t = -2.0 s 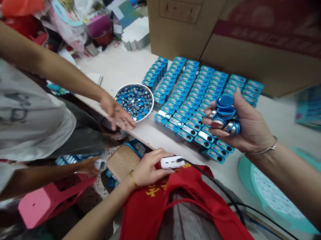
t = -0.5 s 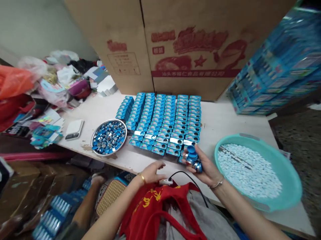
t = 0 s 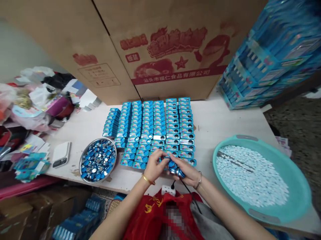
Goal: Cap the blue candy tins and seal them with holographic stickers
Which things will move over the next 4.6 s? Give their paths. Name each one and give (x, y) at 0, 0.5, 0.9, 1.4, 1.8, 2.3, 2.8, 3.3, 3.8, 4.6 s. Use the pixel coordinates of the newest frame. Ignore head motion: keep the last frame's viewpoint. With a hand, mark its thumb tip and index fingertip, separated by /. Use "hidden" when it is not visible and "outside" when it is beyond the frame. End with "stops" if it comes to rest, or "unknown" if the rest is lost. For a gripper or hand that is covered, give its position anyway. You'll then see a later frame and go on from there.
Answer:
handful of blue and silver caps: (175, 167) (179, 149) (177, 149) (178, 151) (178, 154) (176, 162) (176, 162) (175, 163) (176, 165) (178, 167)
left hand: (168, 158)/(168, 160) (164, 136)/(161, 138) (171, 138)/(169, 137) (162, 142)/(160, 142) (166, 141)/(162, 142) (172, 162)/(173, 158) (162, 148)/(160, 148) (163, 148)/(161, 150) (163, 149)/(158, 148) (162, 154)/(159, 155)
right hand: (169, 154)/(166, 160) (177, 141)/(174, 143) (175, 140)/(173, 143) (175, 144)/(173, 146) (175, 145)/(172, 146) (171, 152)/(168, 155) (171, 155)/(167, 153) (170, 157)/(167, 153) (169, 159)/(168, 150) (174, 160)/(173, 161)

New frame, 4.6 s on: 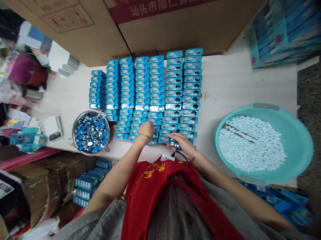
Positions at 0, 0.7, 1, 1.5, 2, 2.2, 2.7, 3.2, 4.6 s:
handful of blue and silver caps: (174, 143) (172, 146) (175, 147) (172, 151) (173, 164) (174, 165) (173, 163) (183, 164) (199, 171)
left hand: (156, 127)/(153, 129) (155, 137)/(157, 136) (155, 135)/(152, 136) (168, 145)/(167, 142) (152, 142)/(151, 141) (154, 141)/(150, 140) (171, 160)/(166, 153) (168, 140)/(170, 142) (188, 145)/(187, 145)
right hand: (169, 135)/(169, 136) (167, 137)/(169, 140) (170, 138)/(170, 139) (168, 139)/(166, 143) (170, 153)/(167, 157) (171, 153)/(168, 156) (174, 152)/(170, 155) (185, 153)/(179, 154) (206, 162)/(195, 161)

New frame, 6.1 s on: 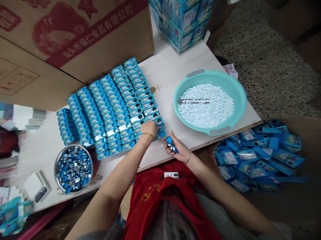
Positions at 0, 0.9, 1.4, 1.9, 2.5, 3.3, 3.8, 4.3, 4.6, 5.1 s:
handful of blue and silver caps: (171, 145) (171, 141) (161, 152) (160, 151) (158, 149) (157, 145) (165, 145) (165, 138) (154, 143) (155, 145)
left hand: (160, 127)/(155, 128) (160, 120)/(155, 121) (153, 141)/(152, 143) (147, 135)/(143, 137) (154, 144)/(153, 146) (144, 127)/(144, 125) (155, 116)/(151, 115) (159, 120)/(156, 118) (148, 135)/(148, 136) (144, 131)/(139, 131)
right hand: (172, 132)/(164, 141) (174, 126)/(163, 130) (160, 135)/(155, 145) (158, 140)/(155, 144) (153, 139)/(151, 136) (154, 135)/(152, 137) (162, 135)/(162, 138) (162, 132)/(162, 137) (150, 140)/(152, 144) (150, 139)/(150, 140)

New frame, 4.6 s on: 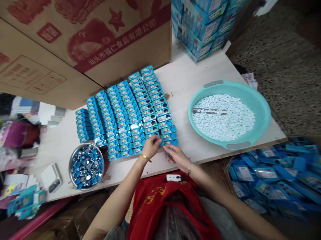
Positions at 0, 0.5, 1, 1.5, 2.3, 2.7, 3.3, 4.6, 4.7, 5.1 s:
handful of blue and silver caps: (169, 150) (169, 152) (163, 145) (165, 140) (161, 135) (159, 131) (159, 129) hidden hidden hidden
left hand: (162, 140)/(161, 142) (157, 135)/(152, 135) (162, 141)/(162, 141) (156, 128)/(151, 130) (153, 122)/(151, 123) (156, 123)/(155, 122) (151, 116)/(149, 117) (152, 110)/(148, 112) (152, 112)/(148, 115) (95, 163)/(94, 161)
right hand: (164, 147)/(166, 150) (165, 146)/(164, 146) (159, 136)/(162, 142) (161, 133)/(163, 137) (160, 129)/(159, 131) (159, 122)/(160, 129) (163, 120)/(160, 124) (152, 128)/(153, 133) (146, 143)/(149, 147) (103, 169)/(106, 160)

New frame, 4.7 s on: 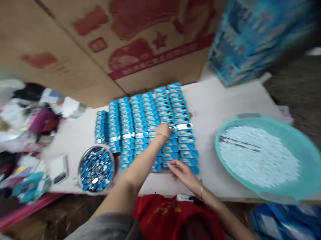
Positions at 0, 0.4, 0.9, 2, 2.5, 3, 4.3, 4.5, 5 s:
handful of blue and silver caps: hidden hidden hidden (104, 178) (154, 165) (165, 156) (185, 136) (184, 133) (186, 125)
left hand: (175, 128)/(170, 130) (109, 168)/(108, 165) (90, 194)/(92, 191) (98, 175)/(99, 173) unknown
right hand: (170, 165)/(170, 168) (118, 180)/(121, 170) (103, 176)/(99, 171) (98, 169)/(100, 172) (146, 164)/(153, 166) (158, 142)/(155, 143) (182, 126)/(183, 130) (180, 124)/(180, 126) (184, 118)/(182, 119)

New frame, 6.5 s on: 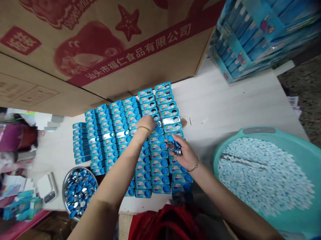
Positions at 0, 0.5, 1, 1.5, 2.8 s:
handful of blue and silver caps: (175, 148) (169, 145) (171, 142) (169, 143) (169, 132)
left hand: (158, 124)/(153, 125) (166, 136)/(165, 134) (156, 118)/(150, 118) (168, 144)/(167, 143) (153, 111)/(148, 113)
right hand: (172, 135)/(170, 135) (167, 133)/(166, 135) (167, 131)/(164, 129) (166, 131)/(164, 132) (168, 121)/(164, 122)

